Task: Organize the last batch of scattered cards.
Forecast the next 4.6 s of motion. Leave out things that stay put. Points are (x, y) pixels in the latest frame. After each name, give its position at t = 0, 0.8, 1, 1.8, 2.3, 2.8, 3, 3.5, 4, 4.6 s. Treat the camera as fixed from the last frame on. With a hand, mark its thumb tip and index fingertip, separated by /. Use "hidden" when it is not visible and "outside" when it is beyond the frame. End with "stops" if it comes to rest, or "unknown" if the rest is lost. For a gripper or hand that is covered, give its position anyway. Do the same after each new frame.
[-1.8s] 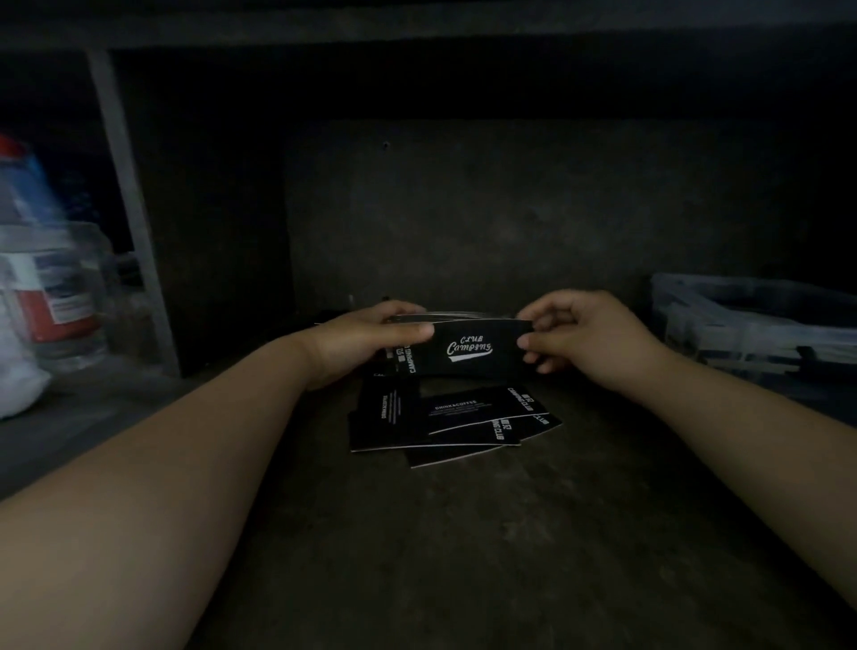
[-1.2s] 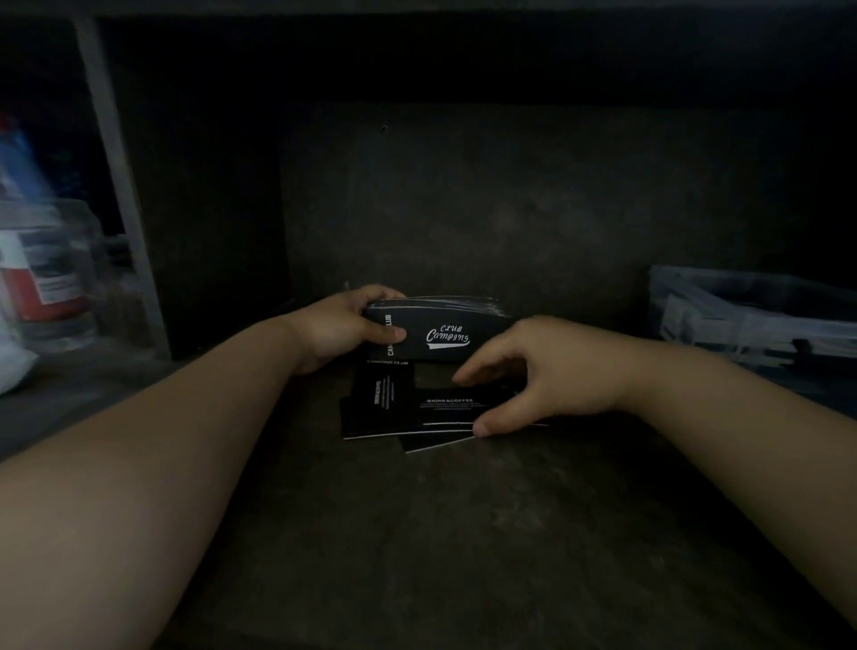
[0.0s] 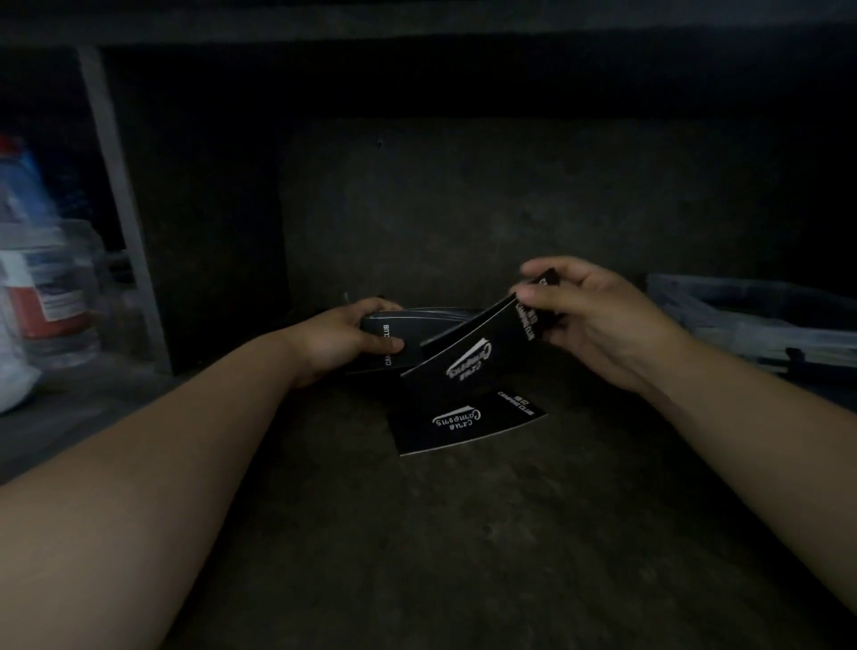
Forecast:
stack of black cards: (426, 335) (434, 343) (435, 343) (450, 347) (499, 335) (517, 327) (516, 329) (513, 329) stops
small bunch of black cards: (475, 351) (504, 336) (508, 326) hidden hidden hidden hidden hidden hidden hidden
black card with white logo: (463, 421) (463, 421) (463, 421) (463, 421) (463, 421) (431, 407) (422, 409) (418, 411) (424, 424) (378, 433)
black card with white logo: (378, 395) (378, 395) (378, 395) (378, 395) (378, 395) (415, 368) (413, 372) (420, 360) (425, 397) (412, 394)
left hand: (403, 347)/(411, 316) (402, 349)/(412, 317) (402, 321)/(413, 317) (423, 313)/(426, 320) (441, 324)/(412, 324) (415, 393)/(382, 383) (405, 396)/(379, 387) (403, 402)/(405, 382) (399, 433)/(396, 396) (381, 435)/(386, 405)
right hand: (520, 301)/(517, 275) (488, 387)/(485, 366) (494, 364)/(498, 359) (496, 356)/(515, 315) (517, 337)/(537, 317) (535, 329)/(556, 309) (535, 335)/(554, 311) (531, 340)/(550, 317) stops

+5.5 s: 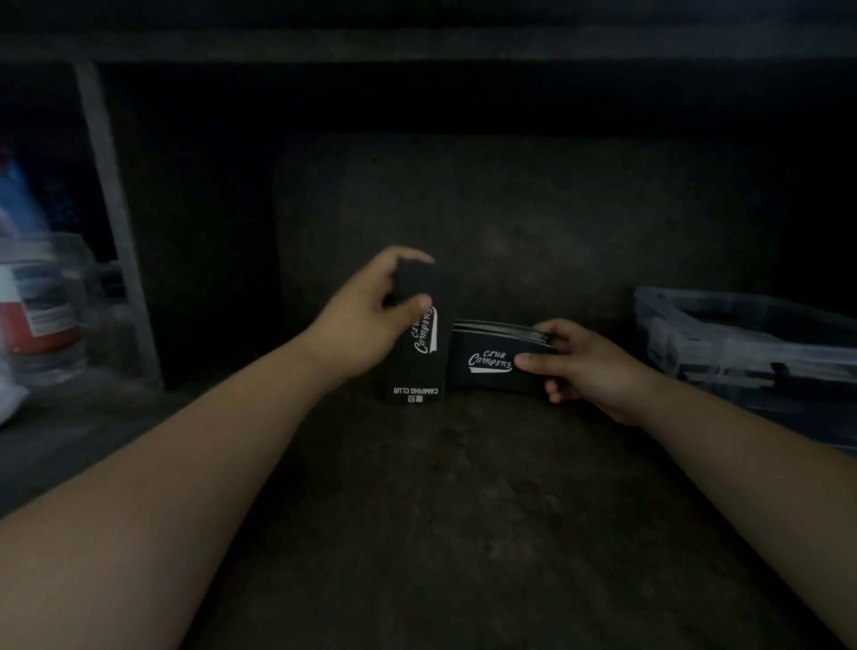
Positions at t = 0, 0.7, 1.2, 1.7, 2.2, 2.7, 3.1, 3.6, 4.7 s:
stack of black cards: (493, 357) (478, 363) (482, 352) (483, 353) (482, 354) (485, 354) (472, 359) (481, 356) (490, 356)
few black logo cards: (377, 330) (377, 330) (377, 330) (369, 332) (354, 351) (381, 293) (459, 364) hidden hidden
fanned bunch of black cards: hidden hidden hidden hidden hidden (345, 356) (352, 356) (360, 357) (403, 331)
left hand: (428, 304)/(429, 261) (455, 362)/(448, 294) (356, 318)/(343, 310) (366, 339)/(337, 344) (342, 370)/(332, 341) (370, 305)/(374, 287) (439, 367)/(443, 316) (343, 366)/(326, 342) (372, 330)/(383, 283)
right hand: (515, 361)/(519, 337) (528, 377)/(508, 341) (509, 362)/(520, 341) stops

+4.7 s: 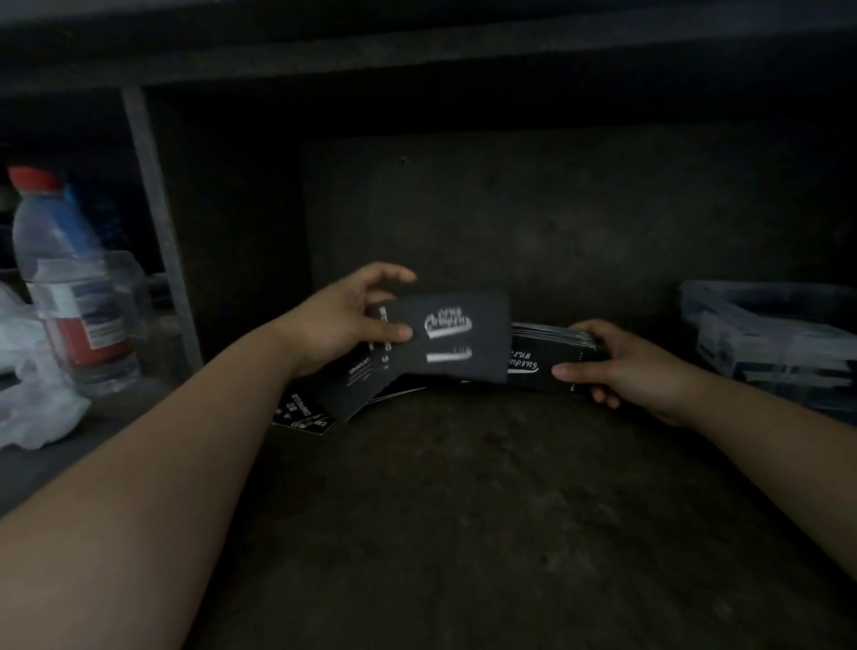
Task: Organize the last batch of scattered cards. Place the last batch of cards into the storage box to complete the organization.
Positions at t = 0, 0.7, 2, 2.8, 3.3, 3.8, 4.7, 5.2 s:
stack of black cards: (528, 358) (502, 365) (517, 359) (523, 363) (522, 360) (517, 364) outside outside
small pile of black cards: (305, 414) hidden (336, 347) hidden hidden hidden hidden hidden
left hand: (409, 336)/(418, 287) (451, 395)/(466, 310) (351, 351)/(334, 327) (492, 369)/(471, 313) (510, 351)/(482, 309) (495, 348)/(485, 318) (828, 279)/(845, 274) unknown
right hand: (548, 371)/(553, 336) (550, 399)/(547, 335) (541, 382)/(546, 339) (541, 341)/(539, 342) (524, 376)/(540, 332) (522, 387)/(545, 347) outside outside

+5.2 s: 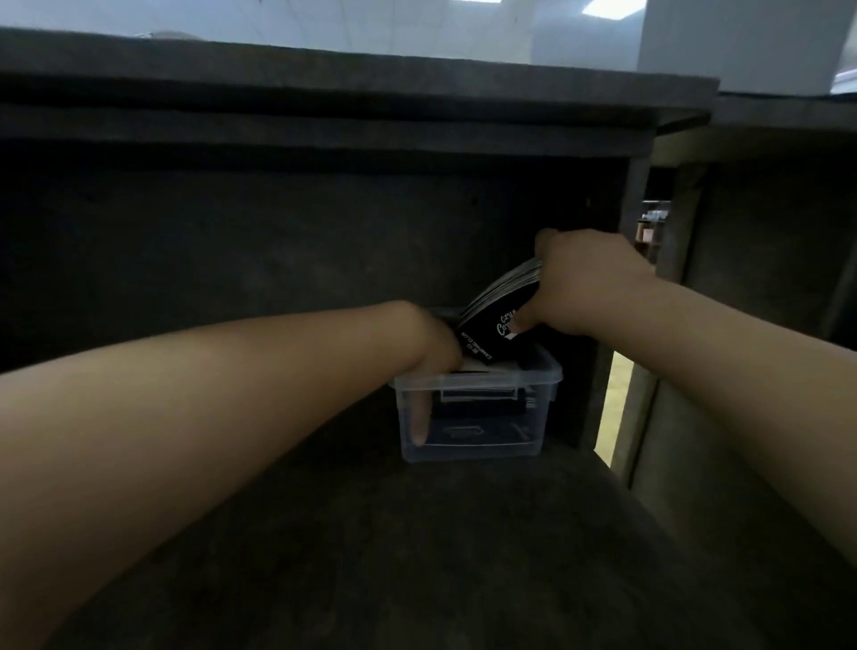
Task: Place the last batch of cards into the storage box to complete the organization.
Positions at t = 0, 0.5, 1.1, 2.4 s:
stack of black cards: (509, 312) (501, 310) (490, 340) (461, 429)
right hand: (502, 333)/(539, 268) (498, 327)/(538, 260) (491, 348)/(519, 307) (486, 379)/(494, 379)

